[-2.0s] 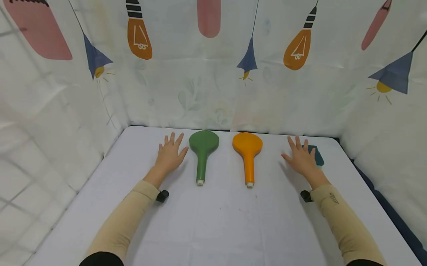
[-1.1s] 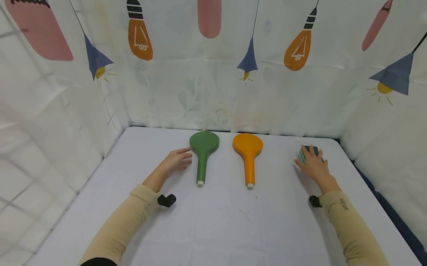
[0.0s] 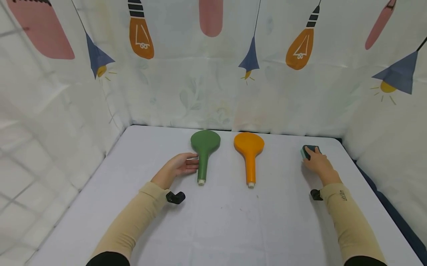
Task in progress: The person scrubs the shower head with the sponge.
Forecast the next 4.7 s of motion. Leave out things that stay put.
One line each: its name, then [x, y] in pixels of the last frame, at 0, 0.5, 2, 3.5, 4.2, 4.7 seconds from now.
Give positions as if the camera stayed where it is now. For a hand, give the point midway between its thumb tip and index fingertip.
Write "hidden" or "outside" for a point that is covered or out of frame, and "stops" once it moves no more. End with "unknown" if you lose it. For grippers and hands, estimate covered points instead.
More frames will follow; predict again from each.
teal sponge: [311, 154] [311, 153] [284, 143] [247, 141] [238, 139] [231, 140]
right hand: [303, 154] [303, 153] [275, 145] [239, 145] [230, 143] [222, 146]

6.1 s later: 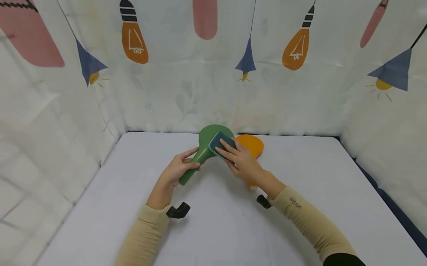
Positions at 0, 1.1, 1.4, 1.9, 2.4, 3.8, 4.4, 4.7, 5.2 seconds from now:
teal sponge: [222, 145] [216, 142] [227, 134] [221, 139] [219, 137] [218, 134] [234, 131] [228, 136] [213, 143]
right hand: [214, 155] [209, 151] [220, 140] [213, 149] [212, 145] [207, 139] [226, 135] [219, 144] [206, 153]

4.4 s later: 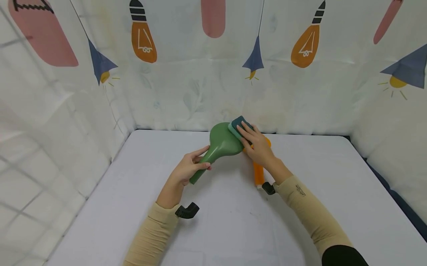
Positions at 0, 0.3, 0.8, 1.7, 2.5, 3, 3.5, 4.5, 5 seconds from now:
teal sponge: [242, 129] [236, 135] [220, 141] [218, 145] [248, 128] [217, 141] [238, 126] [235, 127] [242, 126]
right hand: [233, 133] [226, 142] [213, 151] [210, 156] [240, 132] [210, 153] [229, 132] [226, 130] [231, 128]

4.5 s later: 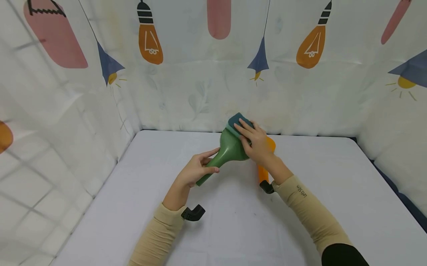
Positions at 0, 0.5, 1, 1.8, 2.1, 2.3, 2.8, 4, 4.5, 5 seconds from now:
green shower head: [229, 150] [229, 150] [230, 151] [226, 148] [220, 147] [220, 146] [219, 145] [216, 141] [220, 142] [219, 143]
teal sponge: [240, 127] [247, 127] [223, 135] [245, 129] [225, 143] [229, 140] [247, 128] [224, 139] [247, 125] [233, 136]
left hand: [213, 160] [212, 161] [215, 162] [210, 156] [206, 154] [206, 153] [205, 152] [203, 149] [206, 150] [206, 150]
right hand: [231, 131] [236, 128] [214, 144] [237, 134] [217, 154] [223, 152] [238, 137] [218, 153] [240, 136] [228, 150]

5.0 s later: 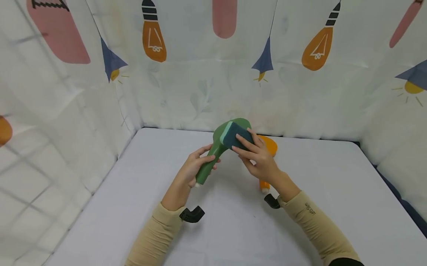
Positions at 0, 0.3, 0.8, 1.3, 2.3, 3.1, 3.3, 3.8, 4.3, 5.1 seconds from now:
green shower head: [222, 143] [223, 142] [227, 146] [231, 148] [232, 149] [234, 147] [233, 146] stops
teal sponge: [236, 137] [254, 124] [237, 136] [254, 127] [241, 120] [259, 126] [257, 126] [239, 133] [252, 130] [229, 136]
left hand: [208, 151] [208, 152] [211, 155] [215, 158] [215, 160] [216, 158] [215, 157] [212, 155] [216, 157] [215, 157]
right hand: [230, 151] [246, 135] [232, 148] [247, 133] [232, 132] [252, 128] [249, 131] [231, 148] [245, 143] [221, 149]

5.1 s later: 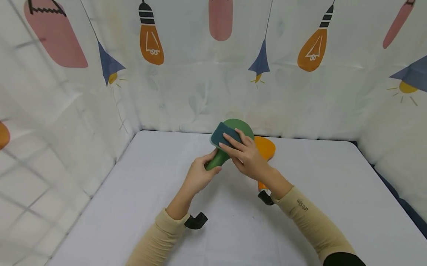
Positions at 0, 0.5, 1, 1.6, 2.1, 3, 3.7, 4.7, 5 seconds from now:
green shower head: [228, 147] [228, 146] [228, 146] [227, 144] [230, 144] [225, 141] [219, 140] [227, 148] [228, 148]
teal sponge: [226, 137] [251, 125] [231, 141] [253, 130] [265, 128] [268, 130] [262, 131] [251, 131] [249, 133]
right hand: [219, 150] [242, 132] [223, 154] [245, 138] [258, 135] [262, 137] [256, 138] [245, 139] [240, 142]

